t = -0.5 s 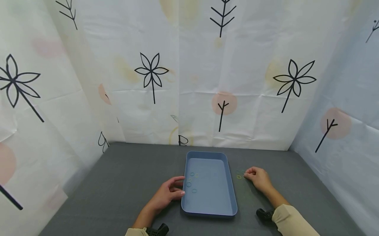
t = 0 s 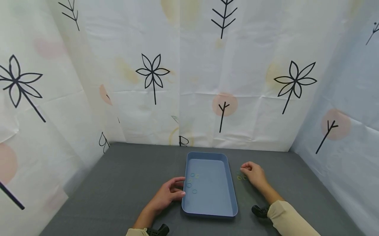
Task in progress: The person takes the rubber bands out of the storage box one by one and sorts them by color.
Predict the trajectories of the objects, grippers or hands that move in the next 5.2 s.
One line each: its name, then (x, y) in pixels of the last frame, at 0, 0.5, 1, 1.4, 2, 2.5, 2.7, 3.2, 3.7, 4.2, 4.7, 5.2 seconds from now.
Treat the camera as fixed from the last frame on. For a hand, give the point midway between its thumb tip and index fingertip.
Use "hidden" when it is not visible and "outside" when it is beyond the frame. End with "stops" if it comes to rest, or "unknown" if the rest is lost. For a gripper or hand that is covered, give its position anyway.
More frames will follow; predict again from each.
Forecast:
yellow rubber band: (197, 176) (197, 176) (197, 176) (197, 176) (197, 176) (197, 176) (197, 176) (198, 176) (197, 176) (198, 176) (202, 176) (210, 172)
right hand: (242, 170) (233, 162) (220, 159) (210, 162) (202, 167) (198, 172) (198, 174) (197, 176) (197, 177) (197, 177) (202, 175) (211, 171)

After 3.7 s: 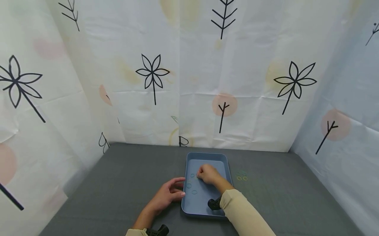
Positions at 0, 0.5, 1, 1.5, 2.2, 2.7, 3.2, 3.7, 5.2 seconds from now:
yellow rubber band: (197, 176) (198, 176) (202, 176) (210, 172) (229, 169) (241, 174) (247, 178) (251, 179) (251, 179)
right hand: (197, 178) (197, 177) (202, 175) (210, 171) (230, 168) (242, 174) (248, 177) (253, 179) (252, 167)

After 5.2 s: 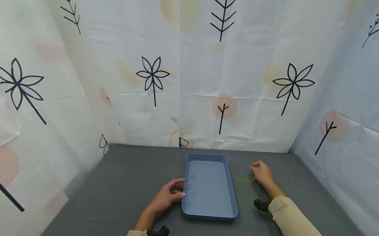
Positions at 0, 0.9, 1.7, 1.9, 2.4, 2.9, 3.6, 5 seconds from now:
green rubber band: (192, 176) (192, 176) (192, 176) (192, 176) (192, 176) (192, 176) (193, 177) (207, 171)
right hand: (251, 168) (228, 157) (212, 162) (205, 165) (194, 173) (192, 175) (193, 178) (206, 170)

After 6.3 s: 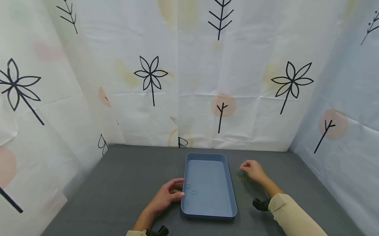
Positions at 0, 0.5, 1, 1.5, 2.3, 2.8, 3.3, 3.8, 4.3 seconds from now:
green rubber band: (240, 170) (249, 176) (253, 179) (256, 180) (256, 179) hidden hidden hidden hidden
right hand: (241, 170) (250, 176) (254, 178) (257, 180) (257, 179) (251, 170) (239, 165) (227, 163) (216, 164)

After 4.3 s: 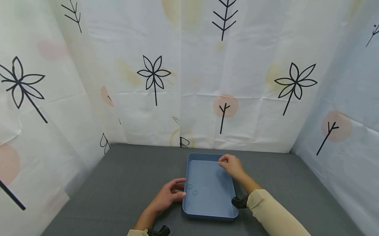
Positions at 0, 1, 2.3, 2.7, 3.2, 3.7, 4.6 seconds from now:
green rubber band: (195, 193) (195, 193) (195, 192) (195, 192) (197, 189) (203, 181) (220, 171)
right hand: (218, 164) (197, 182) (194, 193) (195, 192) (196, 187) (203, 179) (220, 169)

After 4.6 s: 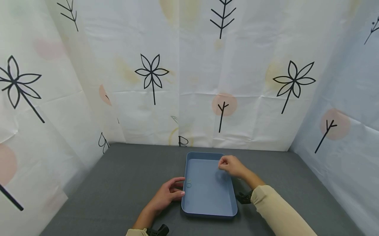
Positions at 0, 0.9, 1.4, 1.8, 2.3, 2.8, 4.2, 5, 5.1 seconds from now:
green rubber band: (219, 170) (241, 170) (247, 172) stops
right hand: (219, 168) (242, 169) (248, 172) (251, 174) (252, 175) (249, 170) (205, 162) (189, 179) (189, 180)

